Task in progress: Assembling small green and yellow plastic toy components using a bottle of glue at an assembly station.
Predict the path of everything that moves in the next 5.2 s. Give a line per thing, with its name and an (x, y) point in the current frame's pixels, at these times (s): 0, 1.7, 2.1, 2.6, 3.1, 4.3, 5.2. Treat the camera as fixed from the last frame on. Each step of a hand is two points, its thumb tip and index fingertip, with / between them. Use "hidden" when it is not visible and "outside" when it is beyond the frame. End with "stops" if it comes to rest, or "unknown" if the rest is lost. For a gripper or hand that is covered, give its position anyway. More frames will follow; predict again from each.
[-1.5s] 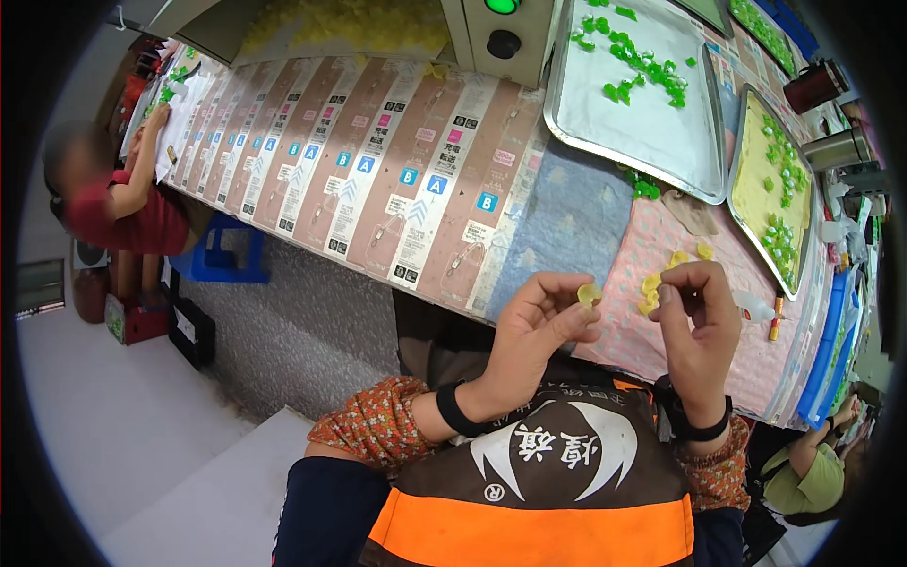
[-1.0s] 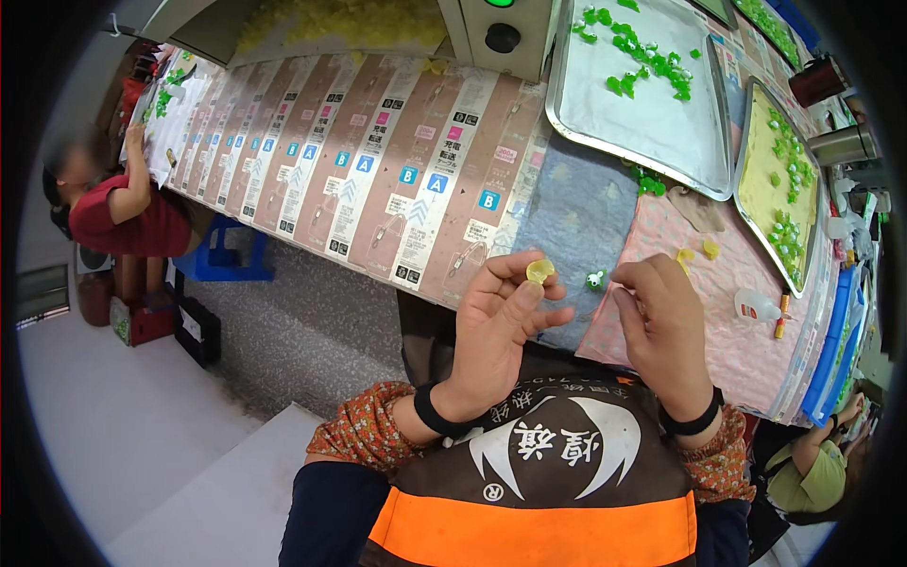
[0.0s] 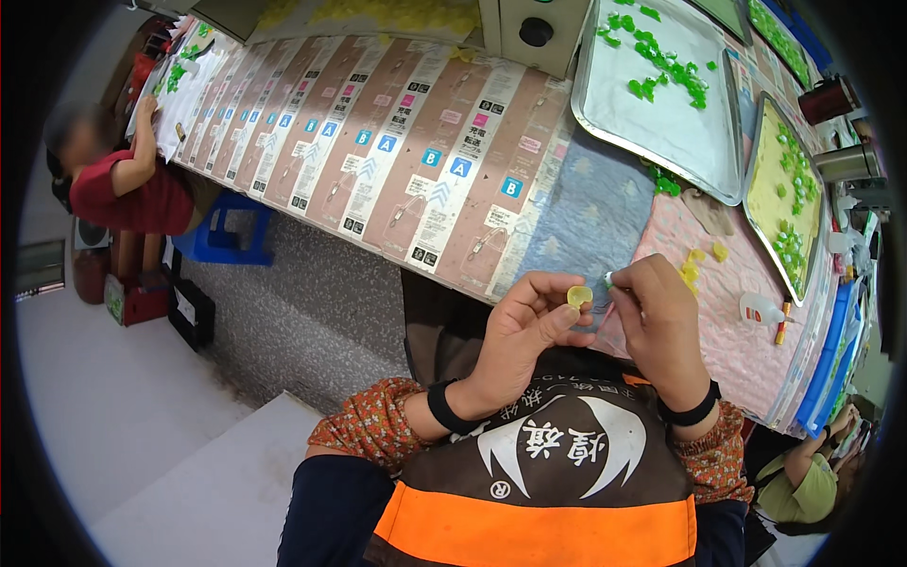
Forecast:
translucent yellow plastic shell: (580, 298) (622, 327) (626, 327) (618, 338) (621, 347) (633, 334) (646, 326)
green and white toy figure: (609, 281) (633, 327) (637, 327) (629, 339) (631, 346) (639, 333) (652, 323)
left hand: (568, 309)/(575, 284) (612, 339)/(623, 314) (610, 340)/(621, 317) (610, 350)/(621, 327) (615, 357)/(622, 341) (623, 352)/(632, 323) (632, 334)/(651, 311)
right hand: (624, 294)/(624, 282) (640, 341)/(652, 335) (643, 342)/(656, 336) (636, 352)/(648, 345) (637, 359)/(648, 353) (643, 347)/(661, 345) (659, 329)/(657, 309)

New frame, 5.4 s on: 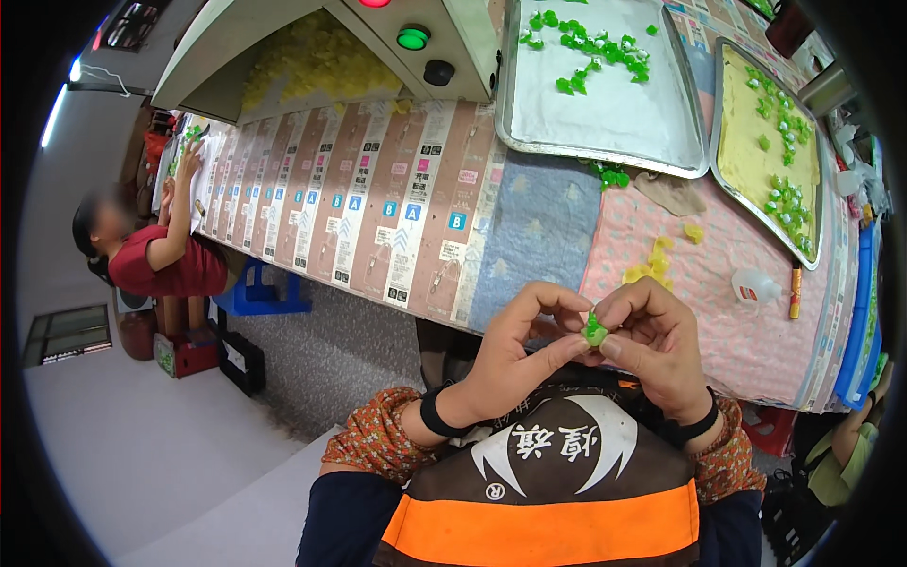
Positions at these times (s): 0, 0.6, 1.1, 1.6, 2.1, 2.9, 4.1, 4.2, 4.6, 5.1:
translucent yellow plastic shell: (595, 336) (585, 335) (594, 375) (569, 345) (586, 325) (603, 326) (605, 359) stops
green and white toy figure: (592, 327) (588, 331) (593, 367) (566, 340) (587, 324) (607, 320) (609, 354) stops
left hand: (581, 341)/(582, 307) (578, 343)/(577, 321) (573, 357)/(577, 341) (548, 299)/(595, 310) (568, 298)/(599, 280) (597, 336)/(602, 307) (593, 349)/(593, 345) (593, 352)/(593, 348) (595, 356)/(591, 354) (601, 348)/(590, 351)
right hand: (605, 342)/(610, 320) (599, 341)/(600, 322) (603, 353)/(600, 346) (623, 342)/(618, 330) (602, 344)/(602, 313) (622, 331)/(625, 309) (613, 369)/(623, 352) stops

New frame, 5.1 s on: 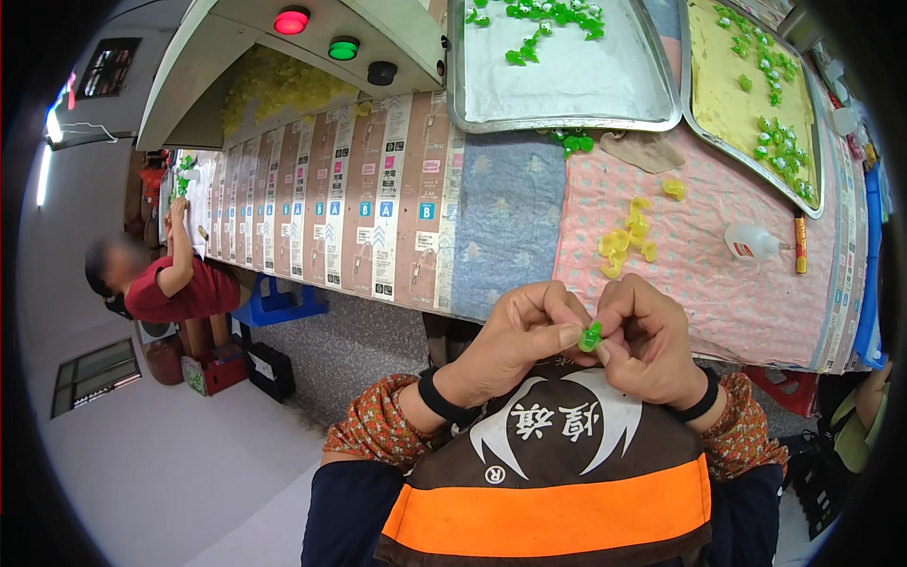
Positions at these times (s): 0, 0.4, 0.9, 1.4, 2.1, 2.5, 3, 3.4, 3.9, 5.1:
translucent yellow plastic shell: (588, 340) (597, 339) (606, 332) (614, 331) (598, 318) (593, 312) (589, 303) (597, 304) (620, 311) hidden
green and white toy figure: (591, 335) (600, 334) (611, 326) (617, 324) (602, 315) (596, 309) (592, 302) (600, 302) (624, 310) hidden
left hand: (576, 326)/(567, 330) (585, 327)/(577, 329) (594, 317)/(583, 322) (600, 315)/(589, 319) (586, 300)/(588, 296) (577, 291)/(584, 289) (583, 318)/(581, 280) (587, 316)/(591, 282) (605, 320)/(610, 292) (594, 202)/(598, 189)
right hand: (596, 348)/(606, 333) (605, 347)/(617, 331) (613, 338)/(626, 319) (618, 338)/(631, 321) (612, 334)/(621, 317) (613, 320)/(614, 302) (613, 311)/(617, 297) (619, 310)/(625, 300) (642, 322)/(648, 307) (754, 269)/(758, 222)

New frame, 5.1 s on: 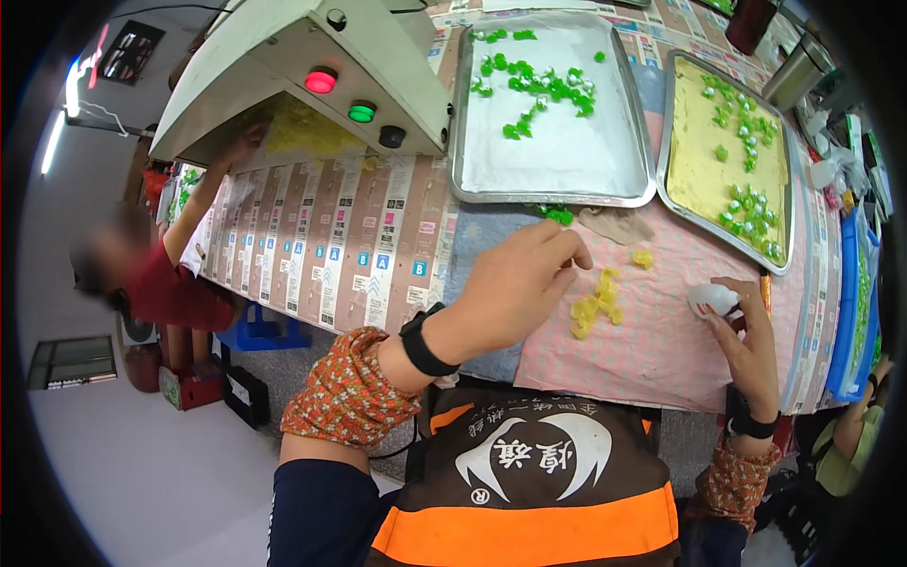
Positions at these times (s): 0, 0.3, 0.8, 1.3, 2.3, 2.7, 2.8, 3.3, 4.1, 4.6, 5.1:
white glue bottle with red label: (713, 299) (734, 315) (684, 318) (639, 328) (623, 353) (631, 402) (627, 403) (613, 401) (615, 398) (626, 396) (627, 397)
translucent yellow plastic shell: hidden hidden (612, 291) (596, 337) (559, 331) (556, 339) (555, 342) (558, 349) (560, 356) (557, 351) (552, 346)
left hand: (569, 269)/(573, 259) (606, 275)/(613, 266) (601, 292)/(611, 275) (591, 361)/(594, 319) (545, 337)/(564, 313) (544, 348)/(563, 323) (544, 351)/(562, 325) (545, 357)/(563, 330) (548, 359)/(568, 340) (548, 358)/(563, 337) (543, 365)/(550, 334)
right hand: (715, 326)/(722, 284) (728, 325)/(733, 293) (645, 328)/(675, 299) (602, 329)/(629, 307) (613, 363)/(632, 324) (611, 414)/(630, 375) (608, 417)/(624, 383) (600, 411)/(615, 381) (598, 407)/(615, 378) (607, 403)/(624, 376) (609, 404)/(625, 378)

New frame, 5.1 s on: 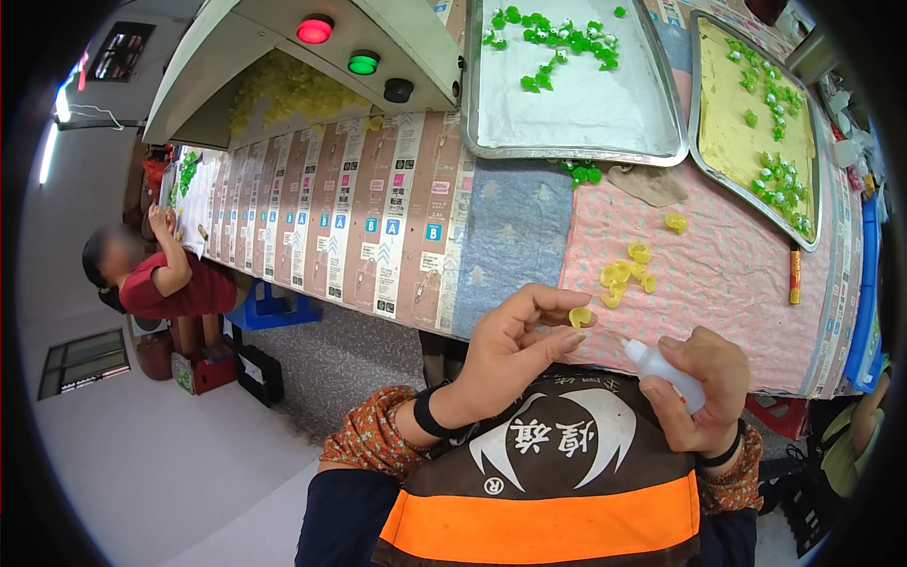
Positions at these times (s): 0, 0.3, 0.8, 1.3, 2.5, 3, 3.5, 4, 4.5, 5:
white glue bottle with red label: (665, 376) (662, 372) (659, 370) (659, 384) (646, 376) (777, 265) (765, 260) stops
translucent yellow plastic shell: (580, 316) (581, 318) (582, 317) (575, 313) (578, 314) (578, 308) (569, 302) (543, 286) (527, 279) (542, 289)
green and white toy figure: hidden hidden hidden hidden hidden hidden hidden hidden (553, 75) (580, 273)
left hand: (570, 337)/(578, 302) (571, 339)/(577, 303) (574, 339)/(580, 303) (569, 323)/(574, 296) (572, 330)/(573, 303) (567, 320)/(578, 299) (559, 313)/(570, 290) (534, 302)/(543, 268) (517, 297)/(526, 263) (534, 308)/(537, 275)
right hand: (643, 382)/(664, 354) (642, 379)/(661, 350) (639, 376)/(657, 348) (636, 394)/(659, 359) (628, 385)/(646, 358) (772, 270)/(786, 232) (807, 271)/(829, 242) (564, 80)/(565, 68) (560, 72)/(555, 63) (597, 274)/(596, 255)

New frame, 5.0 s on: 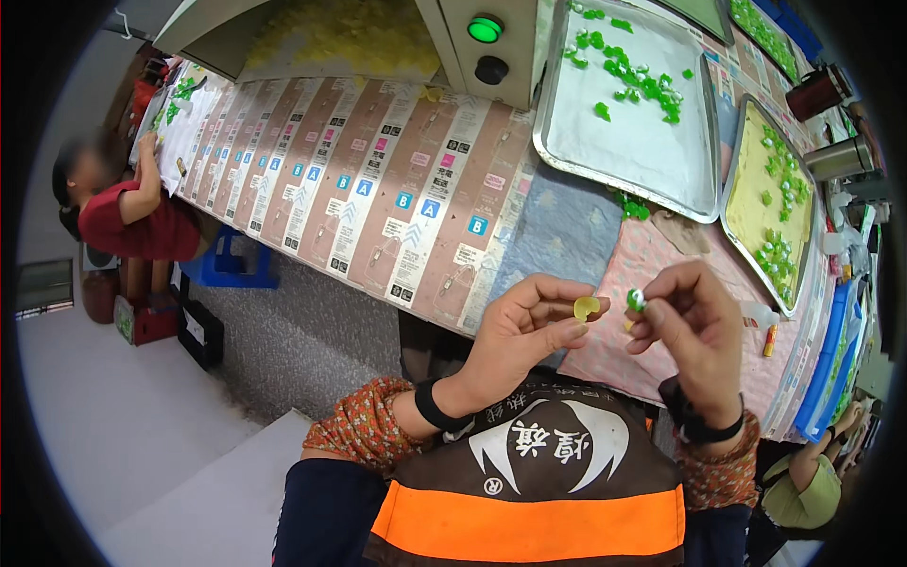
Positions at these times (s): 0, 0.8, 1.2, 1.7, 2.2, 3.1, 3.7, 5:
translucent yellow plastic shell: (587, 308) (605, 343) (606, 348) (609, 350) (609, 353) (616, 350) (613, 351) (609, 364)
green and white toy figure: (636, 301) (614, 350) (612, 351) (614, 352) (615, 356) (623, 355) (620, 355) (615, 366)
left hand: (578, 324)/(583, 293) (595, 360)/(601, 328) (597, 366)/(605, 333) (596, 366)/(607, 331) (596, 365)/(606, 339) (600, 358)/(610, 334) (599, 358)/(608, 337) (600, 374)/(601, 363)
right hand: (653, 305)/(653, 288) (625, 363)/(633, 352) (624, 364)/(631, 354) (627, 365)/(634, 359) (626, 367)/(635, 365) (628, 371)/(639, 370) (625, 368)/(633, 368) (624, 380)/(631, 378)

